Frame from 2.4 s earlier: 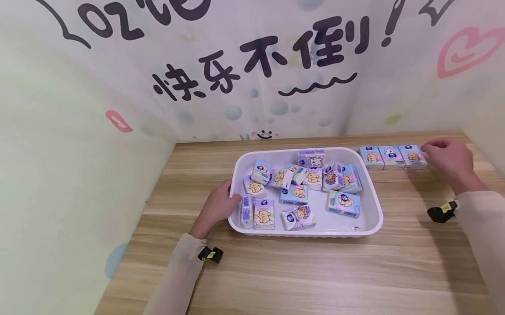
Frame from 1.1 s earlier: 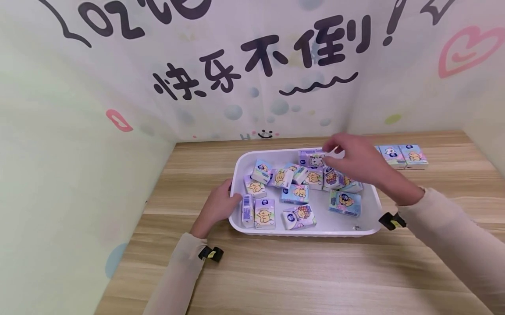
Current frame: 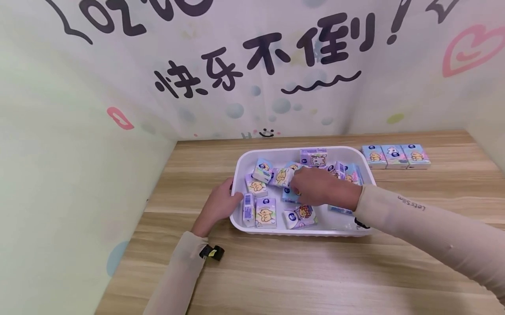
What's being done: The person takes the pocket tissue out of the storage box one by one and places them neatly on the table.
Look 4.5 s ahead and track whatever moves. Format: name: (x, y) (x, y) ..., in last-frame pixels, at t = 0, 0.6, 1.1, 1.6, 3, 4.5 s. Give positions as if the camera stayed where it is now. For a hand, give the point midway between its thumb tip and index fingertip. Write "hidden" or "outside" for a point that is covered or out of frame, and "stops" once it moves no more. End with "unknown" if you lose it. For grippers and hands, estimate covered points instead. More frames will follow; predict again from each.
blue pocket tissue pack: (292, 194) (295, 195) (299, 196) (307, 194) (331, 174) (407, 145)
right hand: (296, 198) (300, 198) (303, 200) (310, 194) (339, 173) (416, 144)

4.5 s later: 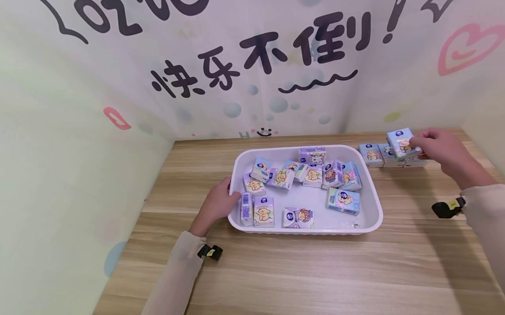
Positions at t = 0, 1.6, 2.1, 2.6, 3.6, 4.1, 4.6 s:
blue pocket tissue pack: (403, 144) hidden (433, 154) stops

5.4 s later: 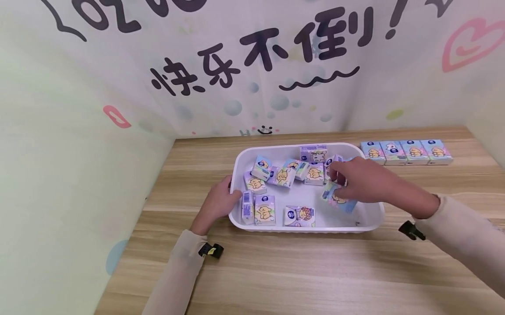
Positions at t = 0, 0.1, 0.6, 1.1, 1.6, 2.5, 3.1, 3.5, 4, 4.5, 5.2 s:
blue pocket tissue pack: (340, 198) (342, 193) (359, 177) (382, 163) (384, 170) (382, 175) (384, 176) (388, 181) (390, 183) (390, 182) (383, 178)
right hand: (331, 190) (335, 185) (357, 168) (383, 152) (389, 163) (385, 170) (386, 170) (381, 173) (387, 175) (394, 179) (381, 173)

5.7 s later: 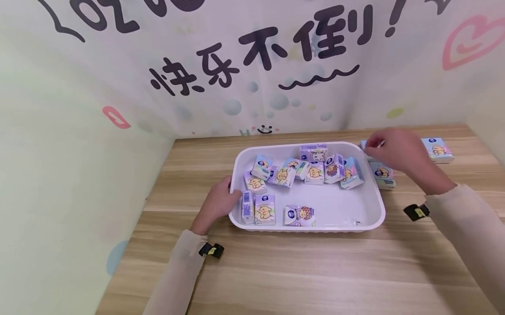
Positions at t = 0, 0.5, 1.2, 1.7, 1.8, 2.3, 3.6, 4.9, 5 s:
blue pocket tissue pack: (298, 167) (298, 167) (295, 167) (298, 173) (299, 173) (309, 169) (356, 160) (406, 171) (406, 172)
right hand: (365, 152) (315, 155) (302, 171) (304, 173) (305, 172) (316, 167) (366, 157) (417, 174) (417, 174)

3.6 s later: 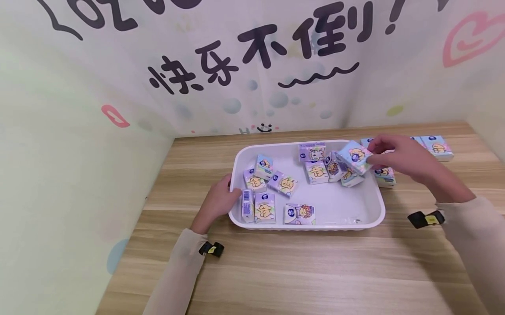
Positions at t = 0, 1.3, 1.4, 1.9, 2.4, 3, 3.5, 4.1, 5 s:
blue pocket tissue pack: (356, 157) (406, 169) (407, 169) (406, 171) (404, 171) stops
blue pocket tissue pack: (352, 178) (352, 178) (352, 178) (352, 178) (352, 178) (352, 178) (352, 178) (352, 178) (342, 174)
right hand: (365, 155) (417, 171) (417, 172) (416, 175) (413, 176) (410, 168) (370, 157) (351, 163) (337, 165)

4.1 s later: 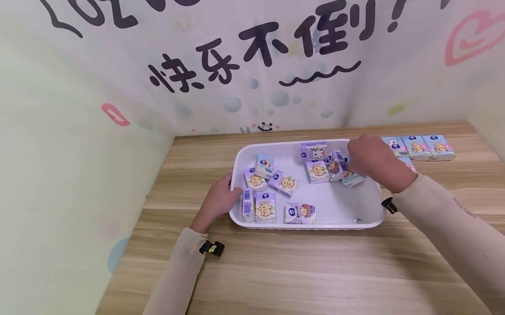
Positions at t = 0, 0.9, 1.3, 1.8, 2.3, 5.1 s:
blue pocket tissue pack: (353, 174) (346, 172) (348, 170) (359, 160) (372, 158) hidden
right hand: (352, 162) (338, 165) (344, 164) (360, 156) (378, 154) unknown

